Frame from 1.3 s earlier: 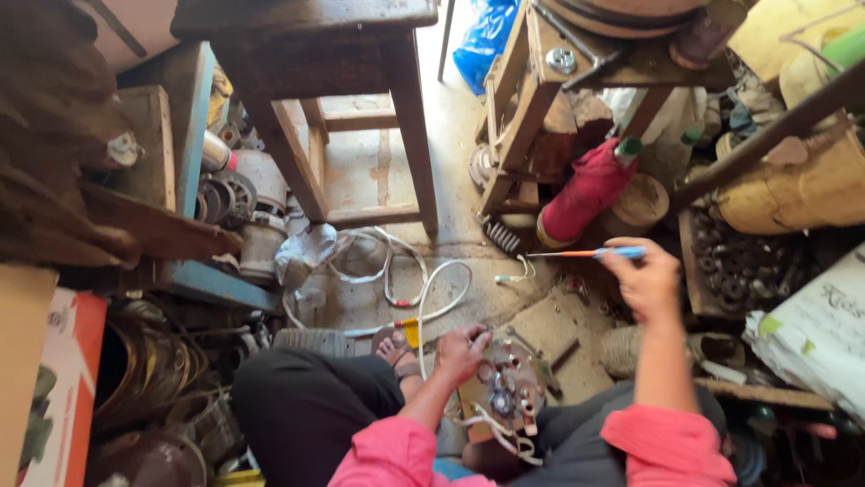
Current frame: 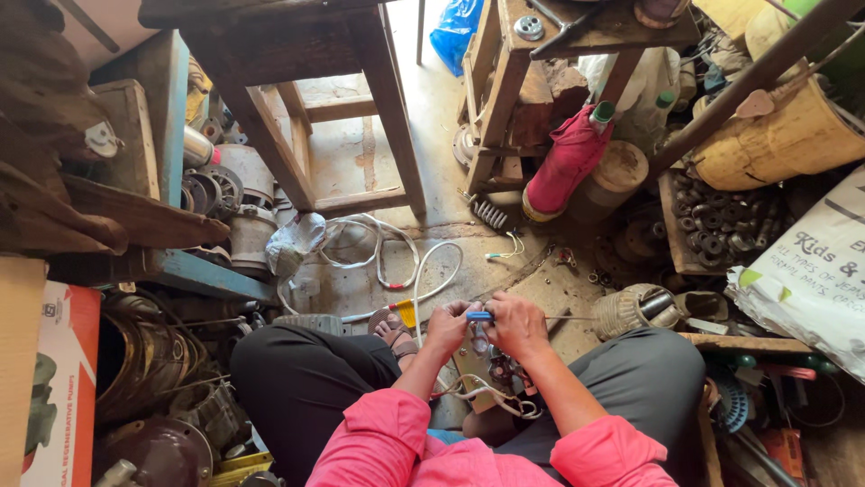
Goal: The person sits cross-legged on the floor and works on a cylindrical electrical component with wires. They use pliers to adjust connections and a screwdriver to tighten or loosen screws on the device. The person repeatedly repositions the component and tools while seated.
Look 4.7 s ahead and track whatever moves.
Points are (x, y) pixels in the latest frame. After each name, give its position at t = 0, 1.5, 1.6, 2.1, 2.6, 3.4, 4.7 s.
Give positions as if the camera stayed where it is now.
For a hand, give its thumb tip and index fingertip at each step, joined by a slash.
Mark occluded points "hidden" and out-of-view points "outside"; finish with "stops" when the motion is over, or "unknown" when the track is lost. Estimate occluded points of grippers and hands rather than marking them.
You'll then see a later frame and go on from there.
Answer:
blue and orange screwdriver: (503, 317) (515, 326) (515, 327) (563, 285) (577, 367) (550, 424) (560, 400)
cylindrical metal heater unit with pipes and wires: (500, 358) (503, 359) (503, 360) (510, 372) (515, 367) (508, 363) (501, 355)
left hand: (482, 302)/(483, 309) (488, 329)/(485, 318) (493, 329)/(492, 321) (494, 330)/(494, 324) (502, 343)/(503, 339) (508, 377)/(511, 365) (510, 380)/(509, 370)
right hand: (483, 317)/(491, 316) (504, 336)/(507, 329) (504, 337)/(507, 331) (578, 314)/(565, 289) (572, 378)/(572, 356) (539, 414)/(536, 399) (554, 395)/(547, 383)

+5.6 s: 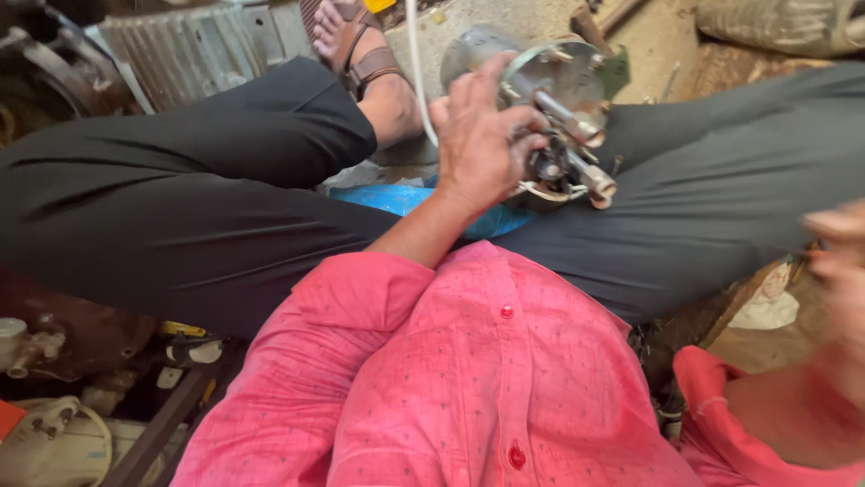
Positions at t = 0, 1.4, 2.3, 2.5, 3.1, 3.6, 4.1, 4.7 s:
blue and orange screwdriver: hidden (659, 268) (660, 264) (659, 263) (646, 256) (627, 255) (559, 170) (586, 227)
cylindrical metal heater unit with pipes and wires: (543, 111) (546, 117) (545, 116) (544, 116) (542, 114) (525, 106) (524, 93) (527, 98)
left hand: (543, 145)/(541, 129) (526, 148)/(522, 128) (527, 148)/(522, 129) (526, 149)/(521, 130) (526, 147)/(521, 128) (512, 128)/(506, 107) stops
right hand: (712, 260)/(785, 222) (642, 273)/(718, 312) (647, 272)/(729, 309) (641, 269)/(725, 306) (660, 275)/(734, 301) (601, 270)/(666, 304) (577, 183)/(595, 167) (563, 213)/(611, 249)

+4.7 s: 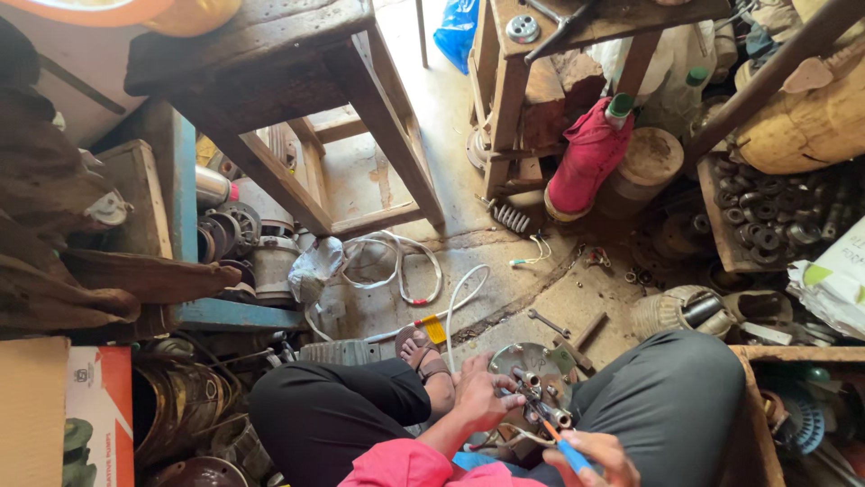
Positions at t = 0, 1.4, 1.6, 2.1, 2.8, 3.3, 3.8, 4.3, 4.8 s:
blue and orange screwdriver: (565, 448) (569, 444) (574, 448) (570, 458) (581, 449) (567, 443) (520, 356) (504, 366) (500, 368)
cylindrical metal heater unit with pipes and wires: (528, 386) (526, 393) (526, 391) (530, 399) (535, 393) (533, 389) (504, 392) (494, 395) (493, 394)
left hand: (523, 404)/(517, 391) (524, 409)/(514, 395) (521, 412)/(515, 396) (520, 421)/(514, 402) (531, 424)/(524, 402) (529, 417)/(519, 400) (495, 384)/(485, 372) (455, 407)/(469, 370) (468, 401)/(476, 384)
right hand: (552, 444)/(581, 458) (556, 451)/(594, 461) (566, 452)/(583, 455) (565, 467)/(586, 482) (581, 456)/(613, 470) (573, 452)/(603, 465) (501, 369)/(500, 352) (495, 376)/(487, 361) (498, 372)/(494, 363)

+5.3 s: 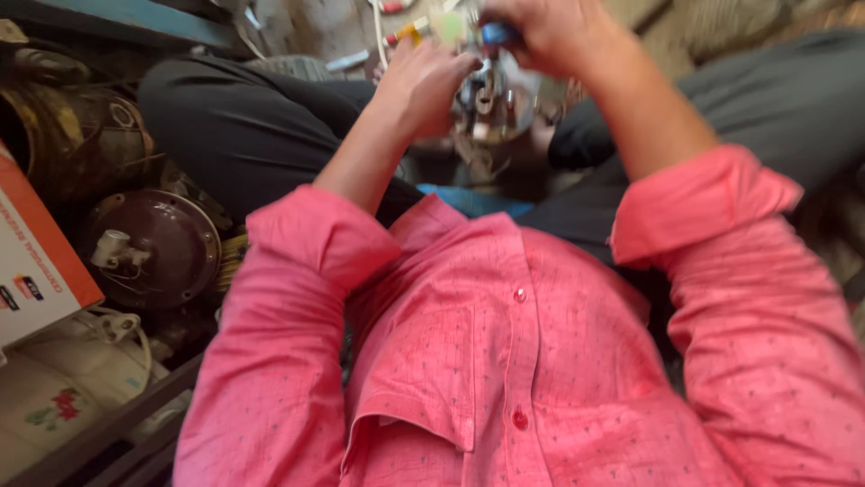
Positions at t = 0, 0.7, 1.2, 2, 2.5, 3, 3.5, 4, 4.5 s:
blue and orange screwdriver: (504, 64) (498, 78) (513, 35) (525, 21) (534, 19) (542, 16) (539, 23) (547, 27) (532, 31)
cylindrical metal heater unit with pipes and wires: (489, 89) (469, 119) (470, 81) (478, 69) (487, 73) (495, 77) (481, 74) (493, 84) (487, 78)
white power cable: (380, 34) (380, 34) (375, 46) (398, 75) (415, 98) (419, 97) (411, 97) stops
left hand: (448, 104)/(463, 59) (474, 124)/(466, 63) (428, 96)/(412, 67) (448, 163)/(447, 167) (477, 193)/(475, 186) (452, 144)/(446, 120) (459, 136)/(446, 127) (457, 120)/(446, 99) (449, 128)/(416, 99)

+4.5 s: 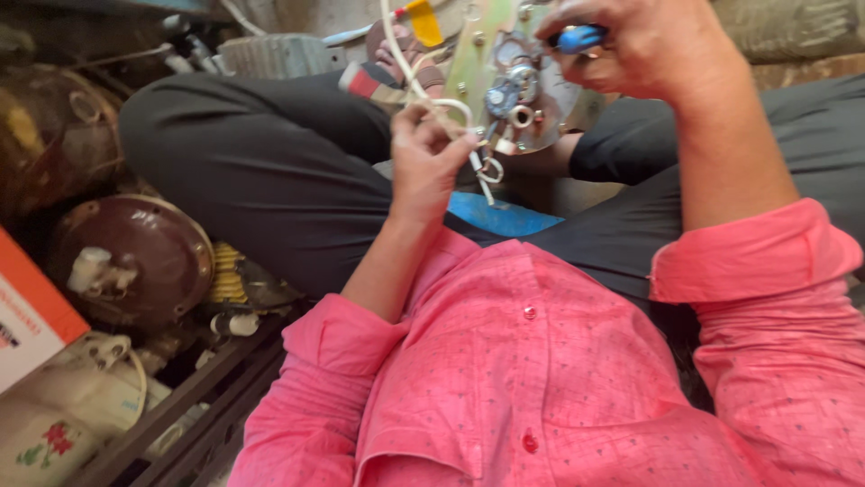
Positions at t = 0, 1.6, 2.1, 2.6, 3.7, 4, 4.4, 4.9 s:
blue and orange screwdriver: (582, 38) hidden hidden (558, 131) (559, 86) (559, 73) (550, 94) (537, 120)
cylindrical metal heater unit with pipes and wires: (524, 87) hidden hidden (497, 90) (515, 87) (510, 84) (519, 75) (514, 62)
white power cable: (419, 89) (447, 105) (422, 95) (384, 71) stops
left hand: (473, 136)/(436, 97) (483, 183)/(514, 165) (486, 196)/(473, 159) (506, 90)/(484, 43) (509, 103)/(492, 77) (507, 105)/(493, 43) (502, 118)/(493, 22) (485, 121)/(485, 50)

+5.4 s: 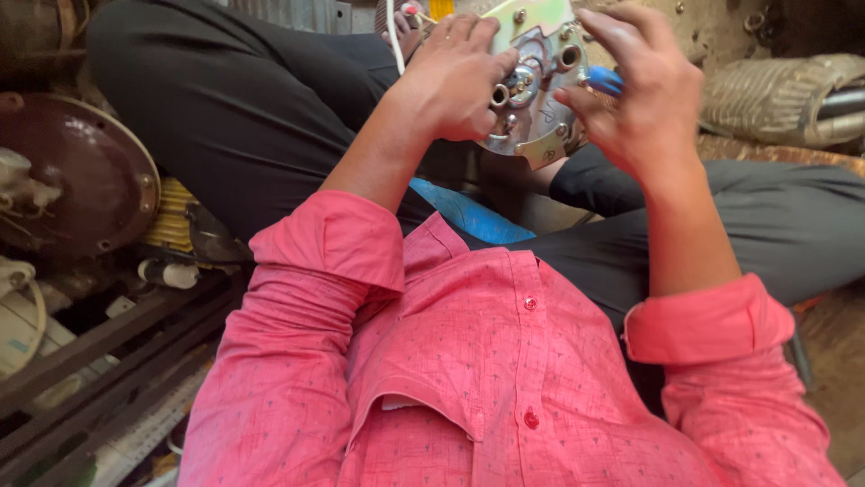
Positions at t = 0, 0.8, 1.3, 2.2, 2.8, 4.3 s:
blue and orange screwdriver: (607, 81) (602, 90) (585, 88) (600, 99) (582, 105) (604, 43)
cylindrical metal heater unit with pipes and wires: (532, 84) (530, 96) (525, 94) (529, 114) (529, 113) (535, 102)
white power cable: (395, 41) (438, 82) (428, 80) (408, 38) stops
left hand: (481, 116)/(511, 59) (440, 4)/(415, 18) outside/(438, 14) (530, 83)/(559, 43) (544, 65)/(540, 52) (502, 46)/(511, 61)
right hand: (572, 96)/(587, 46) (569, 100)/(578, 76) (558, 97)/(565, 74) (558, 110)/(578, 86) (584, 113)/(559, 93) (573, 71)/(553, 53)

